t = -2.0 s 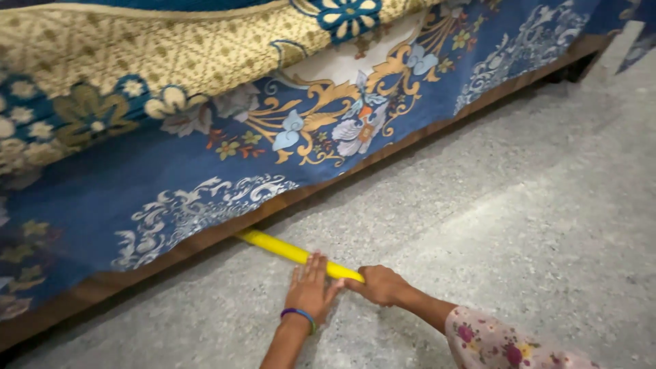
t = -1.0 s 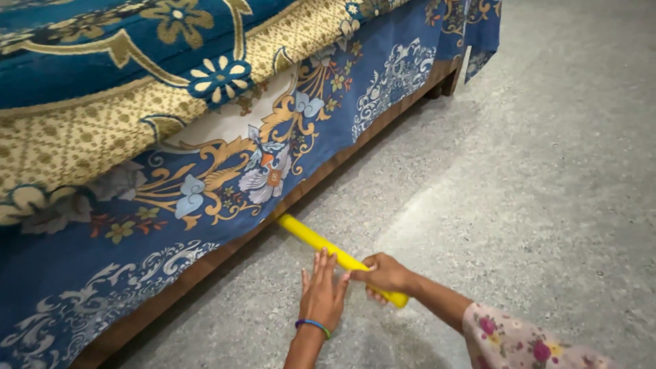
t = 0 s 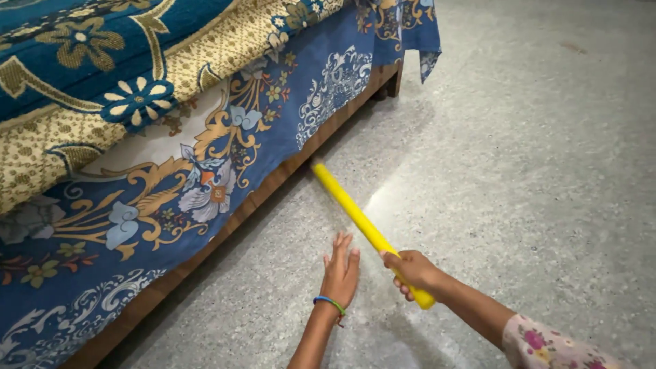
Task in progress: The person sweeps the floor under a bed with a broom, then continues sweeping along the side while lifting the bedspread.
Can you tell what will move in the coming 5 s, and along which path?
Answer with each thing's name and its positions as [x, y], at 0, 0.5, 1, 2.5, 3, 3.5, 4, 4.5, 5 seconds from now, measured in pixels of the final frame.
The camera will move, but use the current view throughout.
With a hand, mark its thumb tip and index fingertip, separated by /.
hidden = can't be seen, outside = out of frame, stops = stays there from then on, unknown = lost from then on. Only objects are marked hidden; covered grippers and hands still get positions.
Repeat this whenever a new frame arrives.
grass broom with yellow handle: [331, 184] [377, 177] [381, 169] [414, 89] [416, 63] [370, 59] [368, 117] [324, 130] [318, 132]
left hand: [357, 252]/[350, 235] [373, 240]/[378, 228] [374, 229]/[390, 232] [453, 161]/[455, 175] [437, 148]/[437, 159] [349, 135]/[343, 148] [314, 179]/[305, 189] [299, 203]/[284, 213] [258, 205]/[248, 214]
right hand: [383, 253]/[389, 269] [393, 241]/[390, 261] [386, 230]/[381, 251] [452, 141]/[447, 153] [439, 120]/[427, 129] [338, 106]/[330, 107] [293, 153]/[284, 152] [282, 197]/[273, 199] [231, 184]/[235, 190]

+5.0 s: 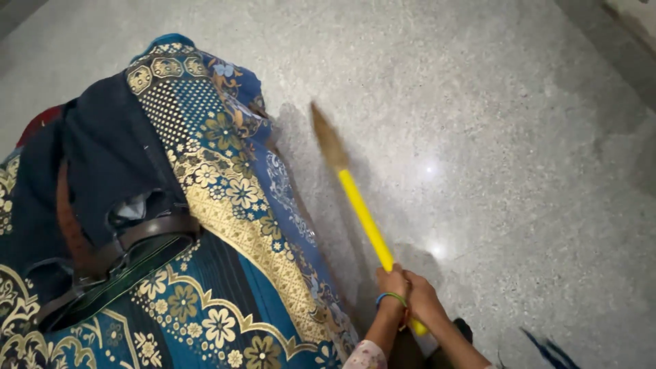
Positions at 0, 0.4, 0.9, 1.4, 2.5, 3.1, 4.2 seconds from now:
grass broom with yellow handle: [359, 203] [359, 210] [318, 213] [313, 206] [363, 197] [346, 183] [327, 180]
left hand: [396, 263]/[394, 269] [409, 262]/[399, 269] [337, 239]/[315, 227] [284, 241]/[250, 220] [277, 232]/[237, 210] stops
right hand: [401, 281]/[396, 277] [407, 282]/[401, 282] [363, 276]/[367, 280] [337, 276]/[348, 280] [391, 258]/[401, 277] [371, 241]/[381, 260] [362, 225]/[376, 242]

